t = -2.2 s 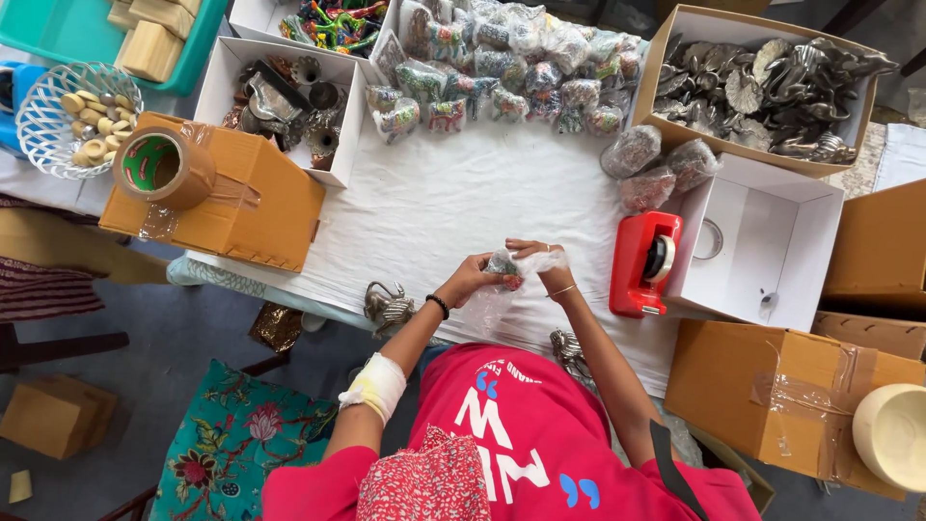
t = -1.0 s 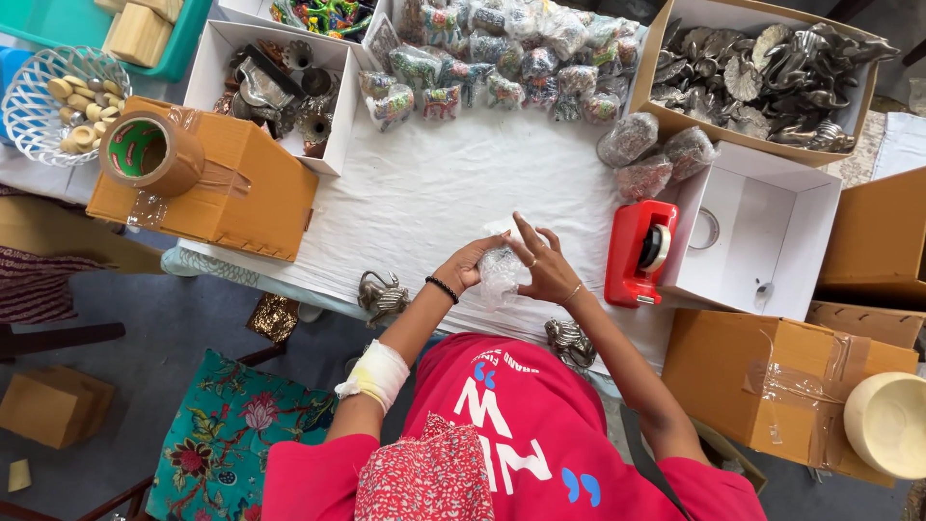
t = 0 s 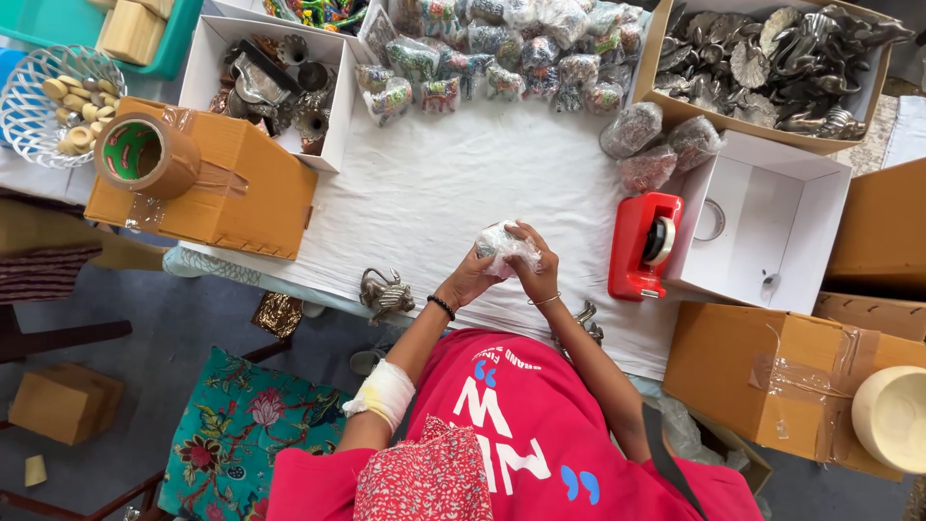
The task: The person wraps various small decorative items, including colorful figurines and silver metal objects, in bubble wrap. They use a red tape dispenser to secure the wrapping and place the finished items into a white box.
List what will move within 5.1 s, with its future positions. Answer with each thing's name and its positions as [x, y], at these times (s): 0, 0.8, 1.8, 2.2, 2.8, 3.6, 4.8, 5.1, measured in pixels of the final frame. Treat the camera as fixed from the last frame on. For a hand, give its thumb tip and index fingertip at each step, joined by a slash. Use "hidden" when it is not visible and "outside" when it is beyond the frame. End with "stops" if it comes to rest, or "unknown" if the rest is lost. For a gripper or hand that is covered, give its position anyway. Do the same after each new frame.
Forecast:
colorful figurine: [505, 246] [500, 241] [508, 239] [502, 236] [508, 234] [506, 229] [502, 222] [498, 224]
small bubble wrap sheet: [505, 247] [501, 242] [508, 237] [502, 234] [508, 233] [509, 229] [502, 220] [498, 223]
left hand: [494, 254]/[503, 229] [500, 253]/[498, 234] [504, 255]/[503, 231] [502, 256]/[499, 244] [518, 254]/[492, 218] [508, 243]/[502, 227] stops
right hand: [505, 254]/[508, 237] [500, 248]/[503, 234] [517, 251]/[516, 232] [514, 252]/[514, 246] [522, 237]/[527, 234] [655, 266]/[672, 259] [505, 220]/[518, 202] [502, 204]/[522, 182]

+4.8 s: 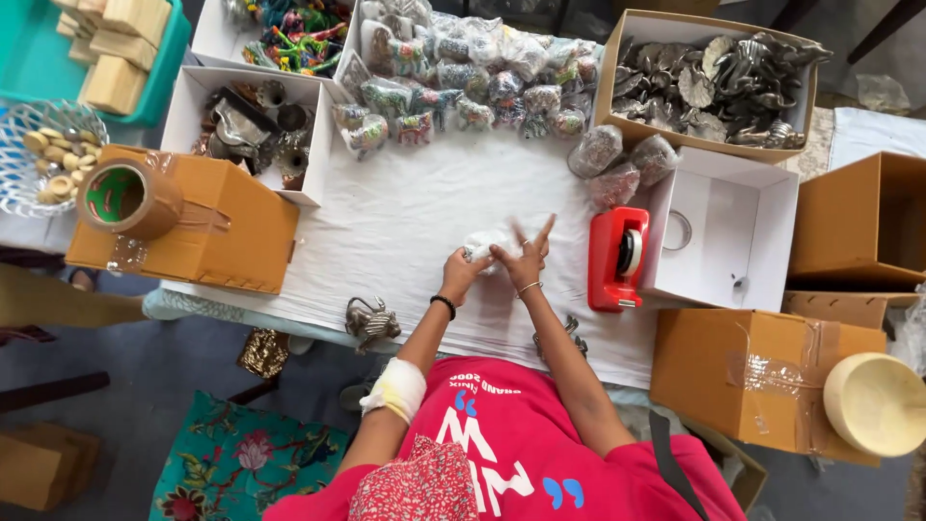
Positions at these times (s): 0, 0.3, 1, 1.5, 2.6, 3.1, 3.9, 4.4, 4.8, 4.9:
colorful figurine: [488, 249] [484, 252] [486, 248] [481, 257] [478, 273] [459, 246] [356, 170] [354, 183] stops
small bubble wrap sheet: [488, 247] [484, 251] [486, 247] [481, 257] [478, 273] [461, 246] [356, 170] [354, 183] stops
left hand: [493, 260]/[487, 252] [493, 263]/[489, 251] [464, 255]/[476, 257] [480, 271]/[473, 245] [466, 257]/[474, 255] [461, 261]/[454, 229] [372, 184]/[350, 161] [327, 123]/[309, 109] [307, 67]/[302, 68] [299, 56]/[303, 60]
right hand: [490, 247]/[501, 229] [486, 233]/[504, 211] [501, 252]/[498, 249] [497, 262]/[494, 252] [493, 267]/[487, 261] [496, 256]/[490, 247] [518, 260]/[510, 253] [511, 259]/[505, 255] [501, 258]/[496, 255] [503, 260]/[498, 257]

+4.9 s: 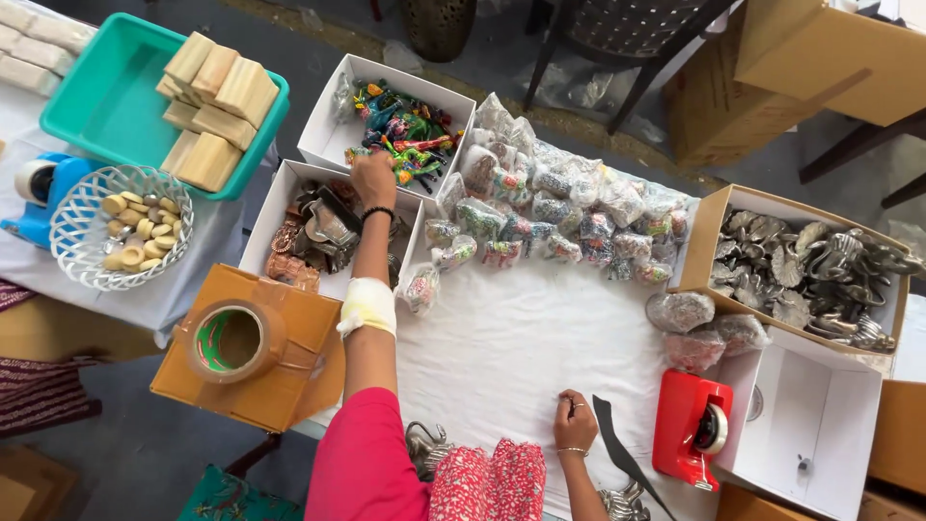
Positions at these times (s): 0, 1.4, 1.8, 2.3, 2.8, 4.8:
silver metal candle holder: hidden hidden hidden [501, 316] [557, 384] [546, 387]
left hand: [386, 157]/[388, 160] [401, 270]/[380, 244] [374, 261]/[377, 253] [520, 353]/[526, 350] [587, 450]/[604, 431] [443, 403]/[448, 399]
right hand: [569, 398]/[563, 393] [568, 397]/[563, 392] [567, 409]/[562, 403] outside outside outside

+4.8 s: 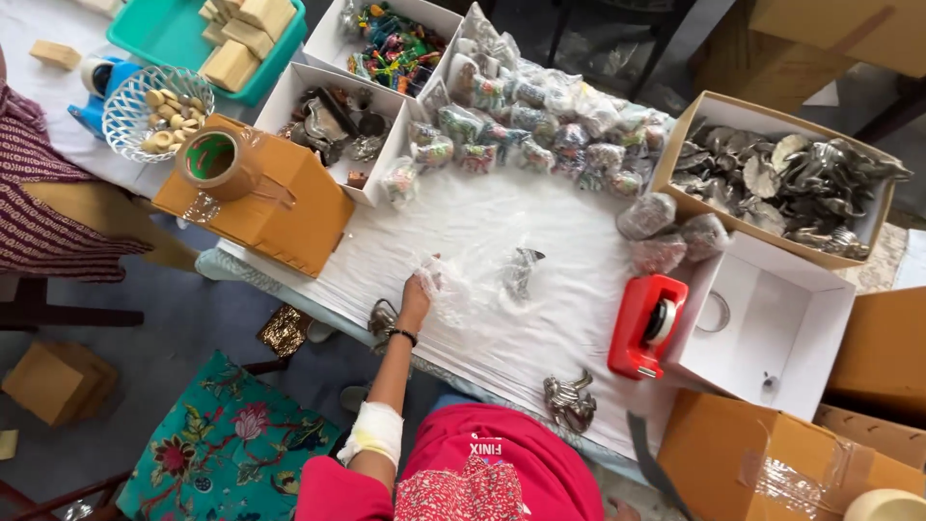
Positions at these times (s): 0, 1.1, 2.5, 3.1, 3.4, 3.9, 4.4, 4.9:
silver metal candle holder: [522, 271] [572, 295] [488, 256] [486, 259] [486, 259] [496, 259] [472, 266] [471, 259]
large bubble wrap sheet: [470, 289] [501, 284] [455, 268] [469, 272] [481, 281] [475, 280] [487, 262] [482, 252]
left hand: [427, 272]/[432, 271] [478, 302]/[467, 236] [448, 339]/[455, 328] [413, 283]/[436, 255] [434, 274]/[436, 254] [486, 250]/[483, 245] [468, 264]/[465, 255] [461, 270]/[460, 262]
right hand: [602, 493]/[616, 478] [570, 279]/[563, 279] [478, 261]/[494, 243] [511, 313]/[508, 317] [546, 326]/[532, 327] [510, 317]/[520, 303] [550, 296]/[556, 271] [521, 261]/[522, 243]

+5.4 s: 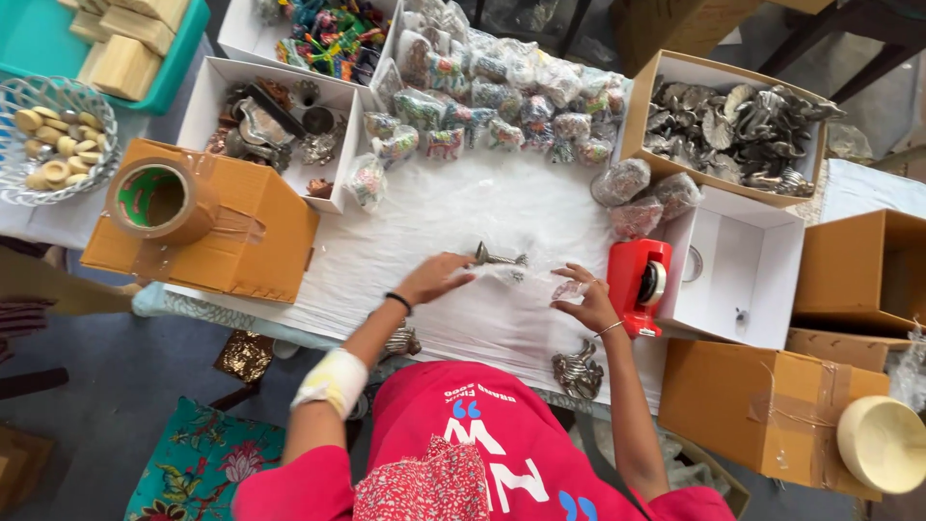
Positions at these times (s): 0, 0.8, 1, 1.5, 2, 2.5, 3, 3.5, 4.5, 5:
silver metal candle holder: [501, 260] [501, 260] [501, 260] [501, 260] [501, 260] [521, 215] [515, 232] [512, 247] [496, 281] [501, 293]
large bubble wrap sheet: [514, 275] [494, 239] [498, 243] [502, 233] [505, 217] [518, 215] [507, 230] [510, 248] [494, 260] [505, 262]
left hand: [473, 280]/[471, 264] [444, 241]/[443, 244] [434, 234]/[436, 243] [442, 214]/[435, 224] [438, 185]/[431, 191] [509, 217]/[506, 201] [492, 247]/[497, 226] [496, 250]/[495, 240] [474, 221]/[464, 206] [505, 225]/[496, 217]
right hand: [552, 305]/[556, 282] [549, 274]/[549, 257] [561, 269]/[563, 263] [578, 251]/[570, 253] [579, 220]/[577, 232] [585, 208]/[601, 199] [524, 255]/[527, 232] [521, 257]/[526, 250] [510, 292]/[508, 280] [518, 309]/[510, 290]

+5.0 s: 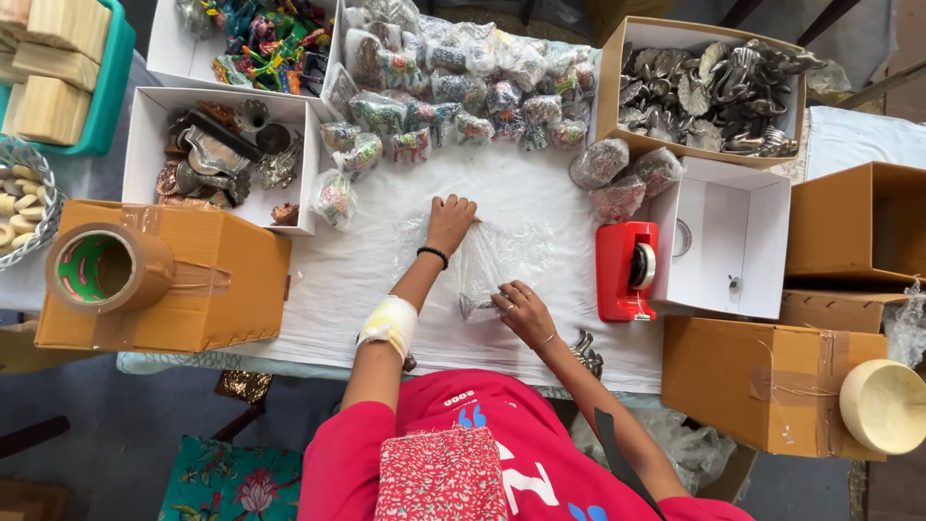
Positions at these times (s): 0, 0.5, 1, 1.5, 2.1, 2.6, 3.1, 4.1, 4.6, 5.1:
silver metal candle holder: [482, 304] [481, 284] [487, 265] [483, 233] [482, 196] [485, 197] [487, 207] [480, 252] [477, 246] [465, 260]
large bubble wrap sheet: [485, 260] [491, 255] [465, 249] [480, 228] [474, 200] [480, 204] [486, 210] [485, 245] [479, 246] [468, 252]
left hand: [480, 220]/[470, 213] [484, 202]/[480, 193] [476, 274]/[473, 252] [477, 223]/[465, 193] [469, 196]/[461, 172] [461, 226]/[454, 184] [466, 227]/[461, 223] [469, 256]/[459, 270] [469, 249]/[468, 241] [448, 232]/[472, 220]
right hand: [504, 310]/[493, 293] [499, 292]/[490, 276] [492, 266]/[486, 228] [487, 228]/[490, 200] [503, 163]/[496, 150] [502, 202]/[509, 162] [512, 215]/[510, 200] [510, 254]/[516, 243] [499, 268]/[510, 249] [486, 297]/[475, 286]

